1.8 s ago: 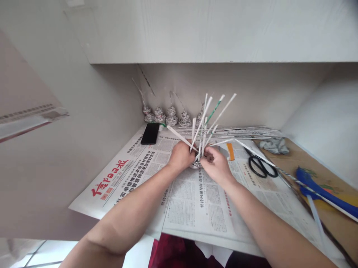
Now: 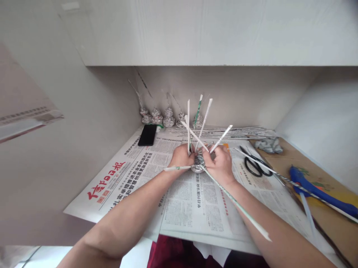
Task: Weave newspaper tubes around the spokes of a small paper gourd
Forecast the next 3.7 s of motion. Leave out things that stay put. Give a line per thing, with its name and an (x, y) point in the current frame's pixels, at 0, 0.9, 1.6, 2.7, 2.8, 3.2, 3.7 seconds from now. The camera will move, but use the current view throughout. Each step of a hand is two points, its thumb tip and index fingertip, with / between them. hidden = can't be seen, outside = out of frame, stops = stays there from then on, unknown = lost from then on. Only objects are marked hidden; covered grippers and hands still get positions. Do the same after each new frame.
left hand: (194, 154)/(194, 154) (193, 153)/(197, 154) (195, 155)/(200, 151) (196, 152)/(195, 152) stops
right hand: (204, 149)/(206, 153) (203, 153)/(199, 151) (203, 152)/(199, 149) (207, 145)/(208, 146) (207, 145)/(209, 146) (205, 147)/(206, 149) (202, 150)/(202, 148)

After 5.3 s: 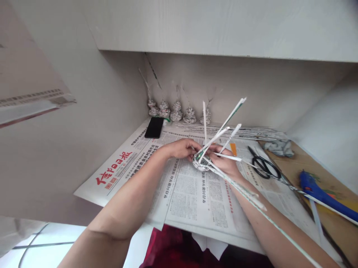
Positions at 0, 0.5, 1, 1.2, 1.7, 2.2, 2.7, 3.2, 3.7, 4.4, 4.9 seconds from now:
left hand: (199, 157)/(205, 156) (196, 164)/(204, 164) (199, 160)/(202, 158) (205, 156)/(202, 156) (207, 154)/(205, 151) (203, 147)/(200, 148) (205, 147)/(201, 149) (207, 151)/(205, 149) (205, 152)/(206, 149) (204, 152)/(203, 150) (205, 152)/(204, 150)

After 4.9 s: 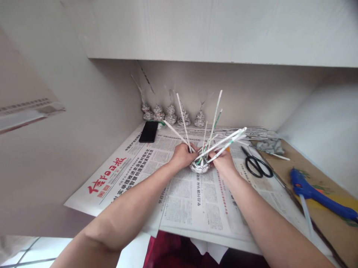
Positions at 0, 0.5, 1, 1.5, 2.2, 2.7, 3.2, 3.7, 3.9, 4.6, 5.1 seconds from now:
left hand: (199, 155)/(198, 153) (200, 156)/(200, 154) (200, 156)/(202, 155) (198, 155)/(201, 154) (198, 155)/(202, 155) (200, 157)/(204, 159) (199, 157)/(203, 158) (201, 156)/(206, 158) (201, 156)/(205, 159) (201, 156)/(201, 148) (201, 157)/(202, 155)
right hand: (205, 150)/(207, 153) (217, 141)/(218, 140) (223, 134)/(211, 143) (204, 154)/(203, 151) (203, 150)/(206, 150) (204, 150)/(206, 149) (203, 155)/(204, 151) (205, 149)/(206, 148) (204, 150)/(205, 148) (205, 154)/(204, 149) (202, 154)/(200, 152)

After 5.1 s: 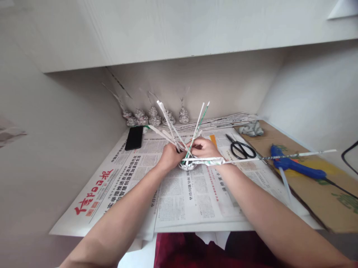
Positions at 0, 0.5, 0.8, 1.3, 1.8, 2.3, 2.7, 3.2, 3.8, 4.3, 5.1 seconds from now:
left hand: (187, 152)/(188, 150) (187, 152)/(187, 153) (188, 153)/(189, 152) (185, 151)/(187, 151) (183, 151)/(185, 151) (180, 150)/(183, 150) (182, 150)/(183, 148) stops
right hand: (187, 150)/(186, 147) (185, 151)/(185, 148) (187, 146)/(189, 146) (189, 148)/(193, 148) (187, 148)/(191, 149) (189, 156)/(185, 150) (187, 147)/(186, 147) (190, 146)/(190, 148) (187, 145)/(187, 150) (193, 149)/(191, 148) (188, 146)/(190, 146)

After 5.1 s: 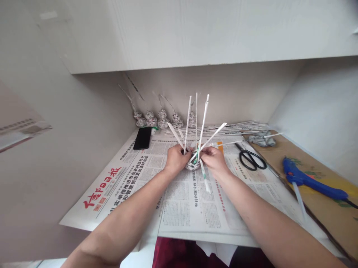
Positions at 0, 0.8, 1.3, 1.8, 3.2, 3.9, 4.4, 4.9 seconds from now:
right hand: (196, 151)/(198, 151) (197, 153)/(197, 152) (194, 154)/(196, 151) (195, 154)/(192, 152) (196, 152)/(197, 150) (197, 151)/(199, 148) (201, 149)/(201, 144) (197, 149)/(196, 145)

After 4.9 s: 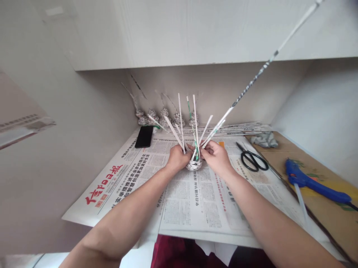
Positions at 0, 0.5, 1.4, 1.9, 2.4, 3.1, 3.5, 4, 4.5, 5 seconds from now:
left hand: (191, 152)/(194, 150) (193, 153)/(195, 151) (190, 154)/(191, 152) (191, 155)/(192, 152) (190, 162)/(196, 156) (197, 157)/(192, 155) (192, 152)/(193, 152) (192, 150)/(189, 150) (193, 153)/(191, 150) (191, 154)/(194, 152)
right hand: (199, 149)/(198, 145) (197, 149)/(201, 149) (195, 156)/(194, 154) (196, 155)/(194, 155) (199, 154)/(195, 152) (197, 154)/(194, 152) (197, 153)/(195, 152) (199, 153)/(199, 153) (197, 152)/(197, 150) (198, 152)/(198, 150)

